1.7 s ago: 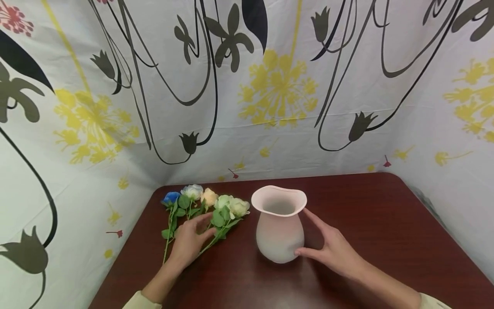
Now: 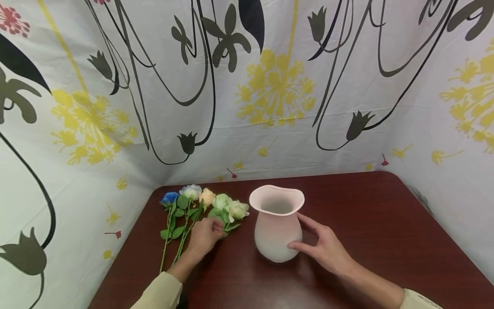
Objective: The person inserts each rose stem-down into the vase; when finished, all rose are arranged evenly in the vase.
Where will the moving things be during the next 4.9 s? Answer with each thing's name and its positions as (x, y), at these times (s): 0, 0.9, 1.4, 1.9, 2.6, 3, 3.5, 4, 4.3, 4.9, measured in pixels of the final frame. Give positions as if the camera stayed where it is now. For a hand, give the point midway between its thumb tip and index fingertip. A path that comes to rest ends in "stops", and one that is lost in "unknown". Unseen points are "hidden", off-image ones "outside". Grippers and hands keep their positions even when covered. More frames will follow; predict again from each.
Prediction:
cream rose: (238, 209) (233, 183) (204, 148) (148, 106) (162, 93) (208, 96) (258, 111) (306, 180) stops
left hand: (228, 231) (220, 211) (200, 186) (176, 151) (197, 137) (226, 144) (257, 159) (279, 190) (269, 187) (247, 184)

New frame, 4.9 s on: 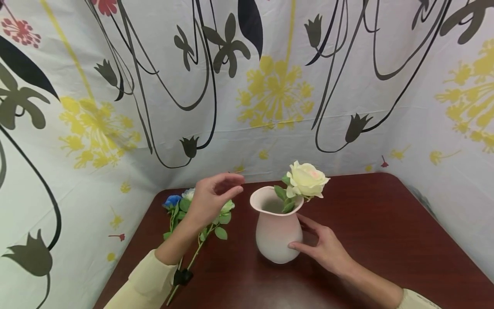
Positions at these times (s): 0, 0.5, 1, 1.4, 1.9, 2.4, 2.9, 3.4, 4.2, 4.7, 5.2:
light green rose: (227, 206) (227, 206) (227, 206) (227, 206) (227, 206) (225, 206) (228, 204) (226, 182) (176, 133) (129, 108) (135, 103)
left hand: (247, 185) (226, 195) (218, 209) (217, 216) (217, 222) (219, 225) (218, 223) (217, 208) (193, 172) (168, 145) (181, 143)

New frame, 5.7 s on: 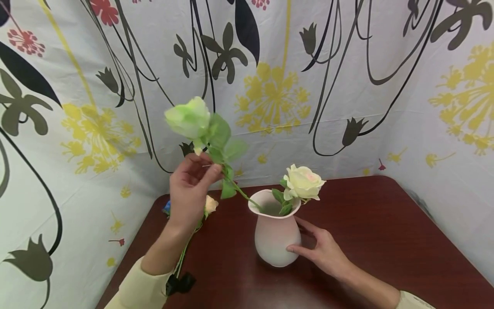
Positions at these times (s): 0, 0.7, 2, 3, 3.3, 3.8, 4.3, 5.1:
light green rose: (189, 119) (320, 194) (303, 184) stops
peach rose: (211, 204) (211, 204) (211, 204) (211, 204) (211, 204) (211, 204) (210, 205) (211, 194)
left hand: (222, 165) (273, 197) (213, 169) (190, 197) (196, 208) (203, 219) (206, 221) (208, 211)

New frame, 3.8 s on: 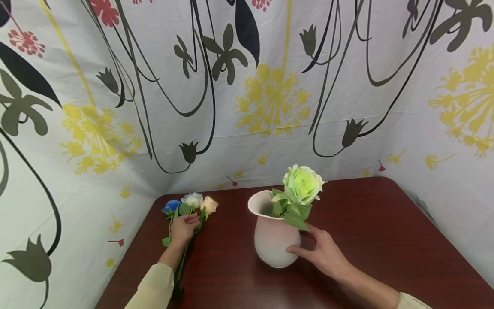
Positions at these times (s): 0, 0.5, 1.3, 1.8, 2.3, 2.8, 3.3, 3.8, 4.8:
peach rose: (209, 205) (210, 205) (211, 195) (198, 171) (172, 144) (152, 118) (195, 124) (249, 145) (275, 176)
left hand: (202, 220) (206, 222) (208, 212) (204, 193) (193, 169) (191, 147) (222, 149) (255, 172) (271, 191)

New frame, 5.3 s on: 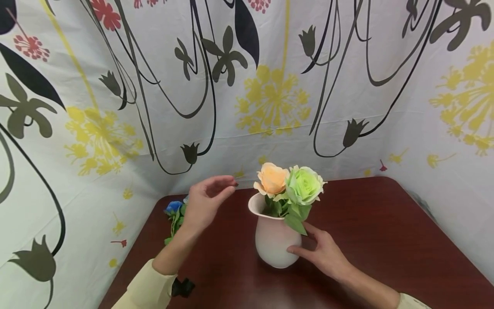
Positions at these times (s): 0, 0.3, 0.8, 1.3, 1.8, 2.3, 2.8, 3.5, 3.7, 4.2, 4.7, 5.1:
pale blue-white rose: (195, 201) (195, 201) (195, 201) (195, 201) (195, 201) (195, 201) (195, 203) (201, 197) (201, 191) (196, 168) (177, 147) (154, 132)
left hand: (239, 184) (213, 179) (192, 189) (192, 206) (194, 218) (197, 223) (196, 226) (198, 219) (199, 213) (198, 197) (193, 180) (185, 167)

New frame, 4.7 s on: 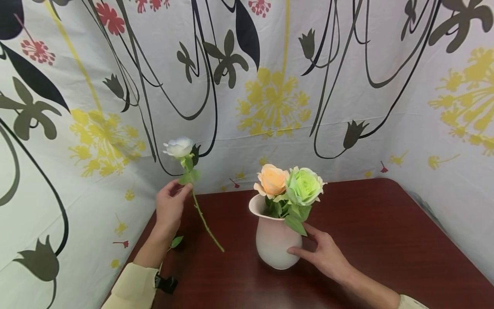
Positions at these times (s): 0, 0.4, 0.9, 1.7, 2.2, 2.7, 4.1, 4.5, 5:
pale blue-white rose: (179, 148) (156, 134) (119, 119) (182, 114) (246, 146) (264, 194) stops
left hand: (195, 181) (186, 168) (165, 153) (218, 161) (255, 185) (258, 202) (180, 187) (170, 197) (169, 213)

